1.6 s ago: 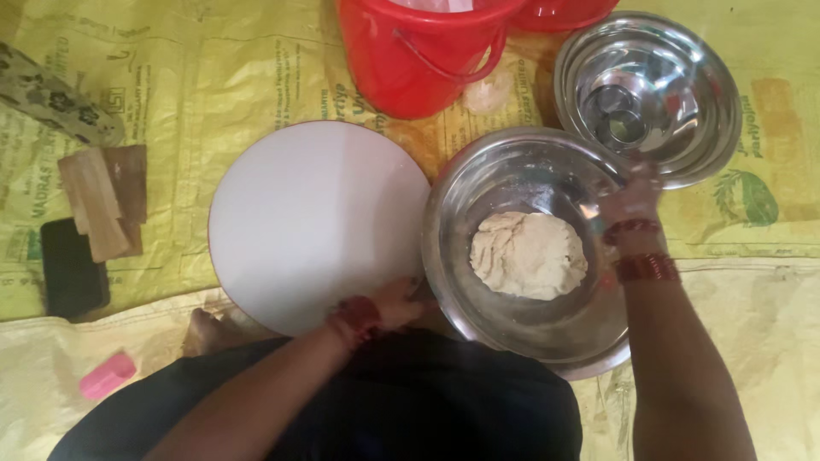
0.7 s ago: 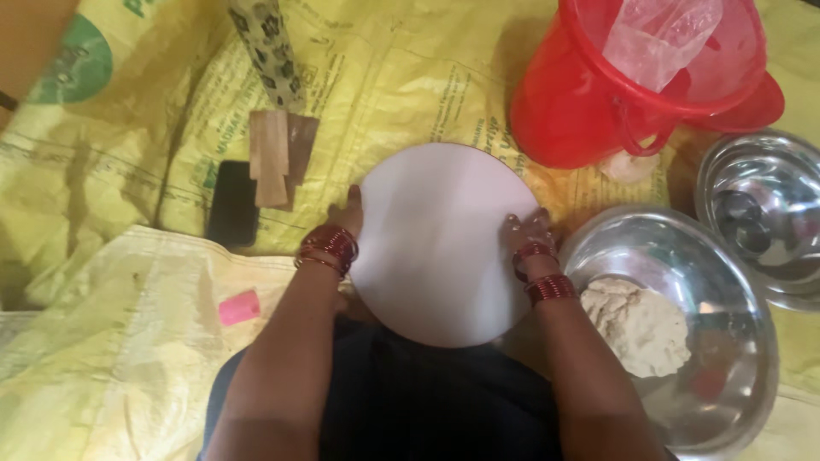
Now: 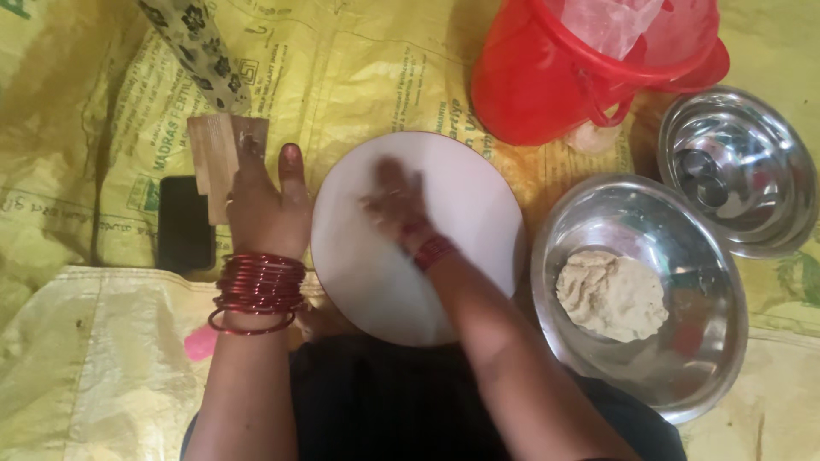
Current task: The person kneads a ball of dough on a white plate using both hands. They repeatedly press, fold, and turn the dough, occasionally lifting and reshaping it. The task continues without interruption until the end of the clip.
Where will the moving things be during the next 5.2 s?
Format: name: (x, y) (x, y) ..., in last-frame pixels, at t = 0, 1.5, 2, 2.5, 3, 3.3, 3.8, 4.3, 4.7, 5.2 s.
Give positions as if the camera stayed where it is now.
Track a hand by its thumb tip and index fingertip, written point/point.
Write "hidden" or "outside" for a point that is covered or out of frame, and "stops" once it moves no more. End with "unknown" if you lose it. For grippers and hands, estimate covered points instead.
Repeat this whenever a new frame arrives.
left hand: (292, 147)/(246, 133) (187, 388)/(44, 362) (219, 185)/(174, 164) (278, 162)/(230, 144) (311, 194)/(257, 172) (339, 199)/(288, 176) (336, 201)/(290, 180) (331, 235)/(294, 216) (382, 260)/(342, 229) (541, 308)/(497, 250)
right hand: (367, 210)/(372, 181) (535, 269)/(549, 264) (464, 246)/(496, 214) (334, 294)/(320, 249) (450, 273)/(469, 232) (336, 268)/(333, 228) (453, 214)/(499, 200) (463, 276)/(471, 273) (582, 303)/(606, 238) (578, 305)/(595, 260)

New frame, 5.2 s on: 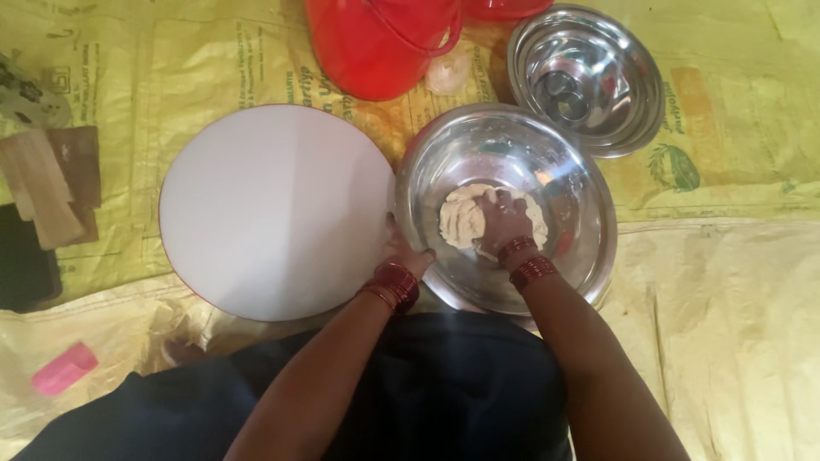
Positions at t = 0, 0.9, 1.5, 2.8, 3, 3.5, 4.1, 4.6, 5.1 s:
lump of pale dough: (489, 219) (643, 86) (268, 216) (258, 229) (268, 231) (276, 176) (290, 240) (286, 241) (282, 242)
large steel bowl: (505, 213) (521, 231) stops
left hand: (435, 253)/(382, 208) (208, 203)/(144, 180) (76, 239)/(1, 221) (144, 229)/(68, 193) (147, 247)/(75, 208) (160, 246)/(96, 206) (180, 266)/(123, 228) (181, 270)/(129, 237) (196, 288)/(152, 252)
right hand: (475, 243)/(479, 197) (684, 121)/(679, 99) (286, 258)/(270, 231) (254, 257)/(254, 204) (274, 276)/(264, 221) (285, 168)/(296, 134) (309, 226)/(319, 203) (486, 82)/(518, 37) (327, 273)/(301, 261)

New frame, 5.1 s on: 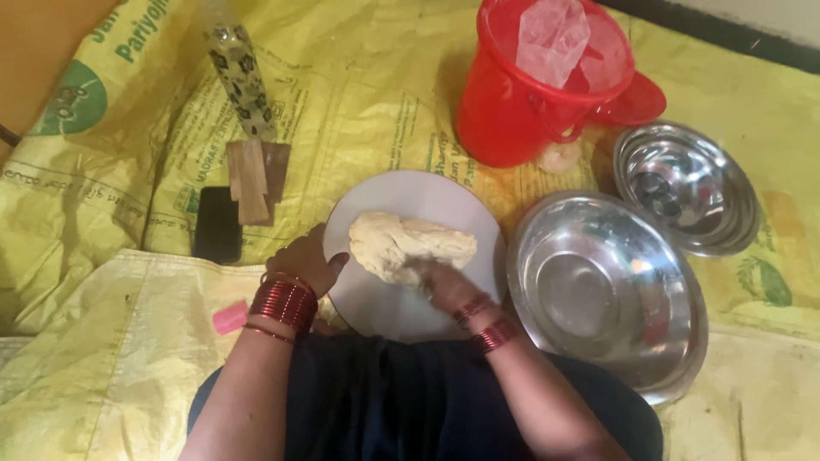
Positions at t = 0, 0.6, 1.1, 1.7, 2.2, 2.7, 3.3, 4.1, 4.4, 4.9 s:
lump of pale dough: (407, 245) (404, 234) (411, 208) (402, 269) (403, 277) (407, 237) (421, 274) (411, 242) (409, 231) (412, 214)
left hand: (348, 259)/(321, 227) (388, 258)/(400, 207) (402, 206)/(383, 187) (369, 318)/(387, 274) (384, 323)/(404, 247) (396, 234)/(385, 211) (397, 284)/(387, 248) (386, 288)/(390, 254) (390, 257)/(381, 217) (402, 224)/(400, 193)
right hand: (429, 282)/(411, 267) (403, 259)/(406, 206) (418, 199)/(430, 188) (429, 321)/(419, 283) (410, 322)/(414, 257) (417, 229)/(428, 216) (428, 271)/(438, 254) (445, 282)/(437, 248) (429, 242)/(451, 216) (416, 214)/(426, 193)

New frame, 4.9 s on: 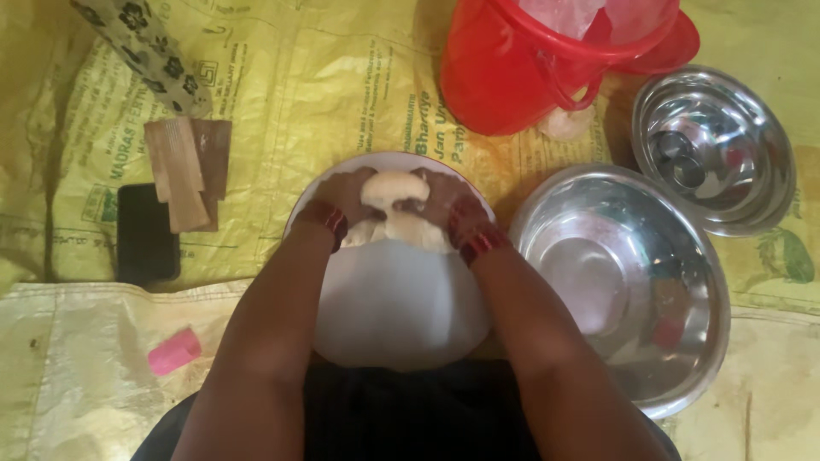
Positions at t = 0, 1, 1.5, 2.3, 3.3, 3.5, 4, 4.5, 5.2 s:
lump of pale dough: (395, 207) (398, 289) (391, 290) (394, 250) (380, 257) (383, 242) (394, 238) (380, 277) (384, 277)
left hand: (383, 222)/(380, 182) (360, 342)/(365, 319) (357, 348)/(394, 295) (382, 348)/(410, 299) (348, 332)/(390, 289) (355, 333)/(394, 296) (366, 339)/(405, 304) (360, 251)/(369, 238) (373, 300)/(379, 223)
right hand: (400, 209)/(411, 179) (425, 346)/(421, 328) (409, 274)/(461, 239) (405, 179)/(433, 171) (400, 282)/(405, 224) (402, 234)/(415, 194) (416, 177)/(435, 161) (399, 301)/(380, 259) (380, 292)/(390, 237)

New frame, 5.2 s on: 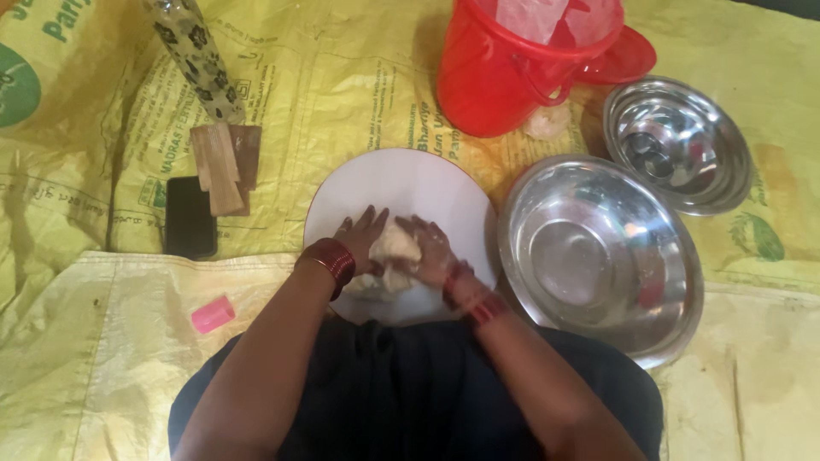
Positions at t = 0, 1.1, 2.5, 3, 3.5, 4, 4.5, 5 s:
lump of pale dough: (393, 252) (398, 242) (396, 233) (433, 195) (389, 208) (396, 213) (399, 234) (400, 217)
left hand: (384, 273)/(389, 206) (370, 276)/(378, 209) (374, 247)/(371, 207) (384, 208)/(401, 168) (369, 260)/(376, 229) (394, 240)/(394, 161) (398, 298)/(398, 227) (393, 241)/(396, 188)
right hand: (390, 264)/(398, 217) (403, 240)/(408, 206) (411, 244)/(426, 212) (443, 228)/(475, 181) (429, 268)/(413, 235) (399, 185)/(403, 176) (402, 275)/(410, 228) (409, 237)/(413, 194)

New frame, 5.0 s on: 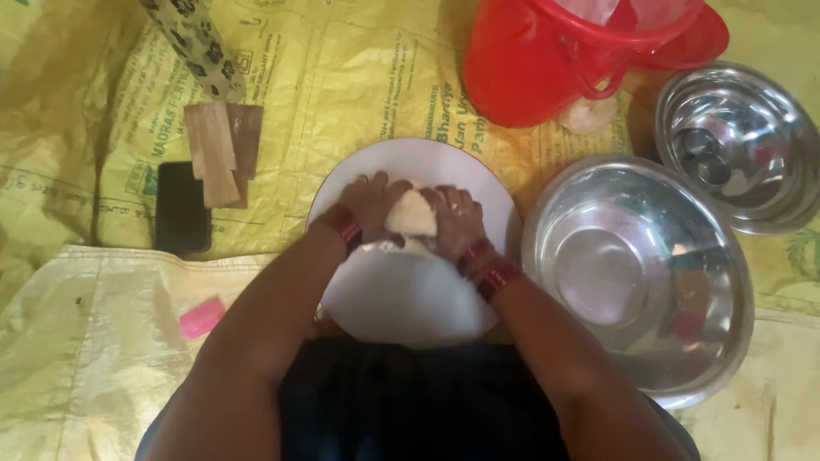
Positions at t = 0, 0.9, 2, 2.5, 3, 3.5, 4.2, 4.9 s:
lump of pale dough: (410, 218) (405, 225) (414, 256) (420, 235) (406, 240) (406, 249) (414, 221) (400, 233)
left hand: (400, 247)/(407, 185) (400, 264)/(397, 199) (372, 343)/(415, 294) (383, 346)/(424, 278) (397, 313)/(422, 258) (384, 313)/(393, 296) (377, 319)/(415, 282) (373, 322)/(416, 285)
right hand: (419, 239)/(426, 191) (422, 247)/(425, 207) (411, 281)/(467, 215) (422, 183)/(450, 168) (413, 219)/(445, 179) (396, 304)/(438, 227) (430, 182)/(466, 164) (424, 291)/(426, 228)

